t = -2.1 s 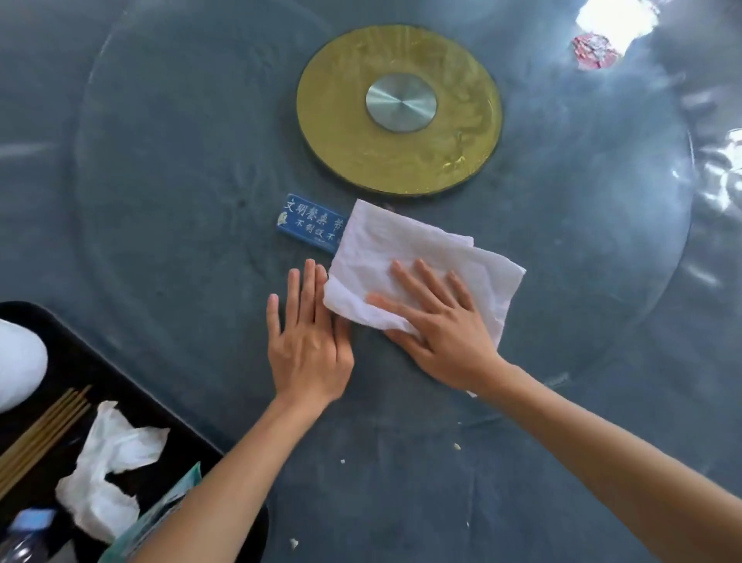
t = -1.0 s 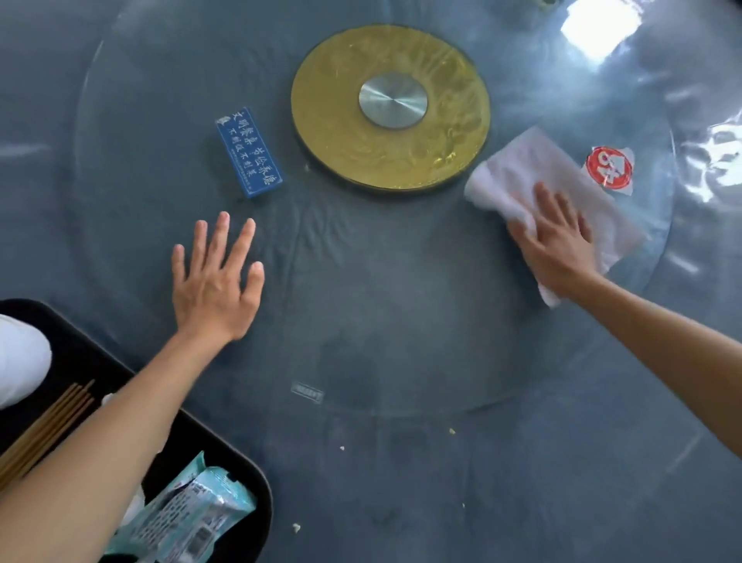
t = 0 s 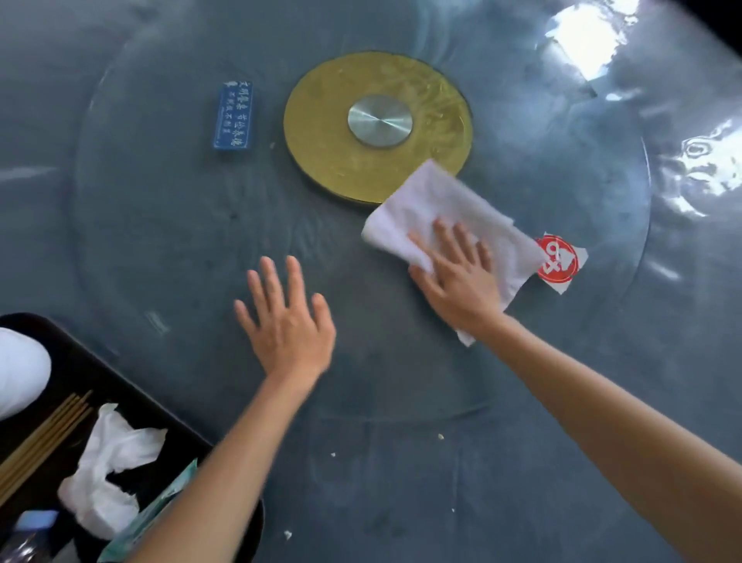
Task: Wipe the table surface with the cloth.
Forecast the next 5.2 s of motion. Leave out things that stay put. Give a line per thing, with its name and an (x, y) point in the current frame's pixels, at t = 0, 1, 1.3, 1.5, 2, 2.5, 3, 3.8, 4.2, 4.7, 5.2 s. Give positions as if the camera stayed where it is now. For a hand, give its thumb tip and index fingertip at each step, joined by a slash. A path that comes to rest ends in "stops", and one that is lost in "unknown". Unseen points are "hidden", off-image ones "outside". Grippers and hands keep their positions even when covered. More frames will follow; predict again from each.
white cloth: (452, 241) (340, 233) (383, 331) (417, 351) (560, 439) (468, 449) (417, 486) (345, 488) outside outside (579, 560)
left hand: (312, 299)/(287, 263) (263, 299)/(258, 258) (276, 330)/(281, 296) (321, 403)/(328, 355) (390, 499)/(382, 444) (361, 528)/(351, 462) outside/(358, 506) outside outside outside outside
right hand: (418, 265)/(415, 232) (313, 284)/(301, 249) (376, 392)/(349, 363) (445, 406)/(397, 379) (544, 511)/(542, 453) (419, 488)/(419, 440) outside/(343, 544) outside/(368, 542) outside outside outside

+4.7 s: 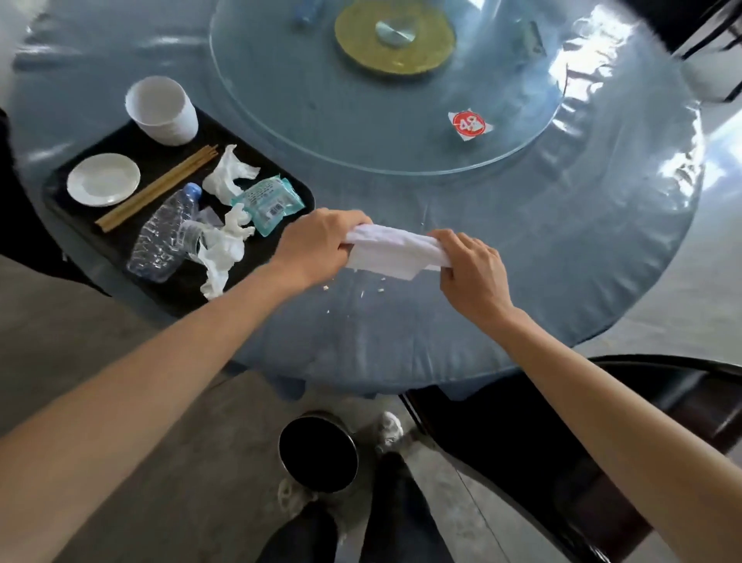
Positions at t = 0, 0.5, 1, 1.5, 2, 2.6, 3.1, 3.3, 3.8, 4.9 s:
white cloth: (394, 251) (496, 250) (485, 284) (485, 284) (485, 284) (485, 284) (485, 284) (485, 284) (485, 284) (423, 234)
small black trash bin: (318, 452) (318, 452) (318, 452) (318, 452) (319, 452) (307, 468) (283, 506) (291, 494) (321, 467) (310, 441)
left hand: (340, 245)/(367, 227) (449, 247)/(482, 219) (451, 335)/(459, 287) (259, 504)/(224, 478) (305, 478)/(296, 476) (294, 510)/(289, 492) outside/(230, 549) (258, 554)/(237, 535) (290, 509)/(274, 497) (296, 487)/(275, 487)
right hand: (454, 270)/(435, 239) (552, 269)/(533, 233) (501, 334)/(500, 293) (332, 474)/(322, 453) (340, 438)/(334, 423) (336, 450)/(322, 436) (337, 484)/(321, 448) (346, 468)/(336, 440) (458, 319)/(462, 273) (390, 229)/(390, 215)

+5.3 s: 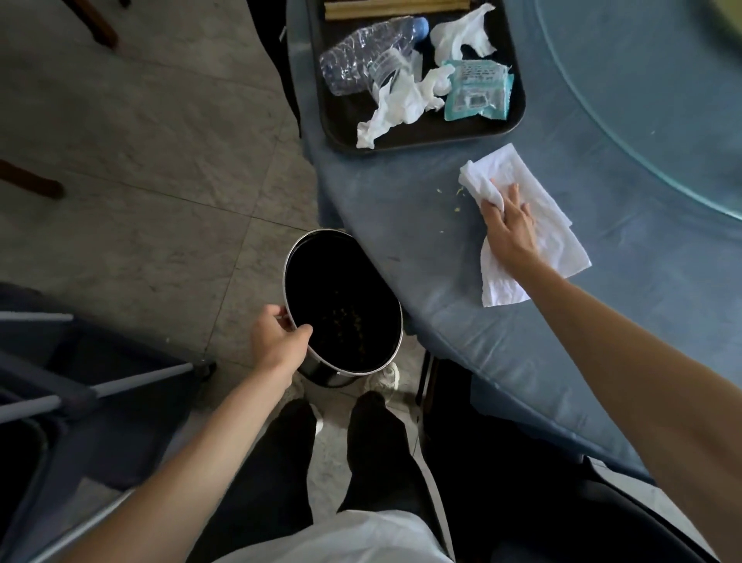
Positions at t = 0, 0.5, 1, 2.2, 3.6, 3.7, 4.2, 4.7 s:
white cloth: (522, 226) (387, 287) (521, 186) (452, 247) (376, 305) (376, 315) (367, 325) (361, 328)
small black trash bin: (342, 305) (335, 305) (339, 301) (346, 301) (321, 325) (321, 326) (330, 333) (328, 339)
left hand: (307, 330)/(295, 315) (312, 322)/(294, 309) (303, 321)/(290, 308) (309, 320)/(296, 301) (297, 338)/(288, 327) (300, 340)/(291, 330) (312, 351)/(306, 342) (312, 350)/(313, 344)
right hand: (490, 196)/(493, 182) (354, 288)/(340, 273) (533, 152)/(517, 160) (419, 247)/(436, 214) (351, 313)/(354, 289) (351, 319)/(352, 297) (346, 326)/(347, 309) (339, 330)/(339, 313)

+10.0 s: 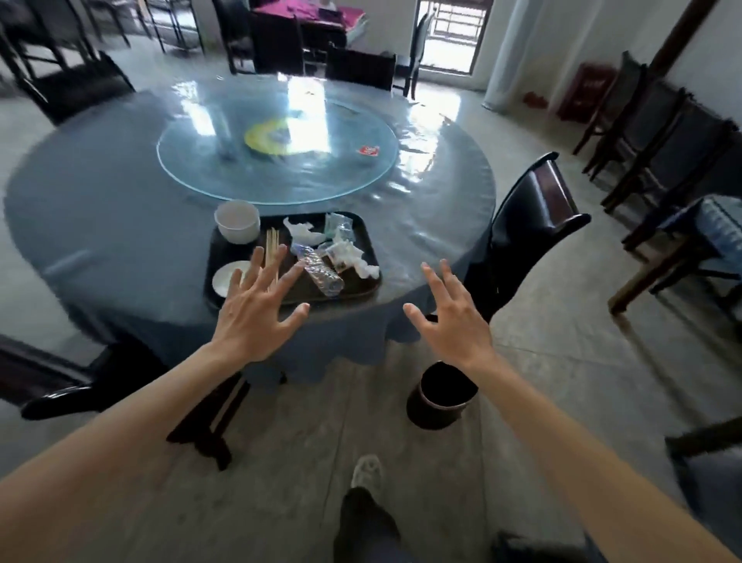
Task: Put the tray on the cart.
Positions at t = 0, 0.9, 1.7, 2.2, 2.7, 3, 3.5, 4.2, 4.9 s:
black tray with dishes and trash: (294, 258) (292, 263) (294, 266) (308, 255) (365, 256) (422, 280) (579, 384) outside outside
left hand: (305, 305)/(300, 260) (216, 259)/(208, 261) (209, 268)/(208, 261) (224, 245)/(224, 237) (293, 218)/(299, 211) (354, 221)/(365, 215) (504, 268)/(521, 269) outside outside
right hand: (406, 304)/(426, 262) (365, 244)/(370, 245) (367, 246)/(370, 244) (385, 243)/(389, 241) (460, 276)/(469, 275) (536, 329)/(547, 329) outside outside outside

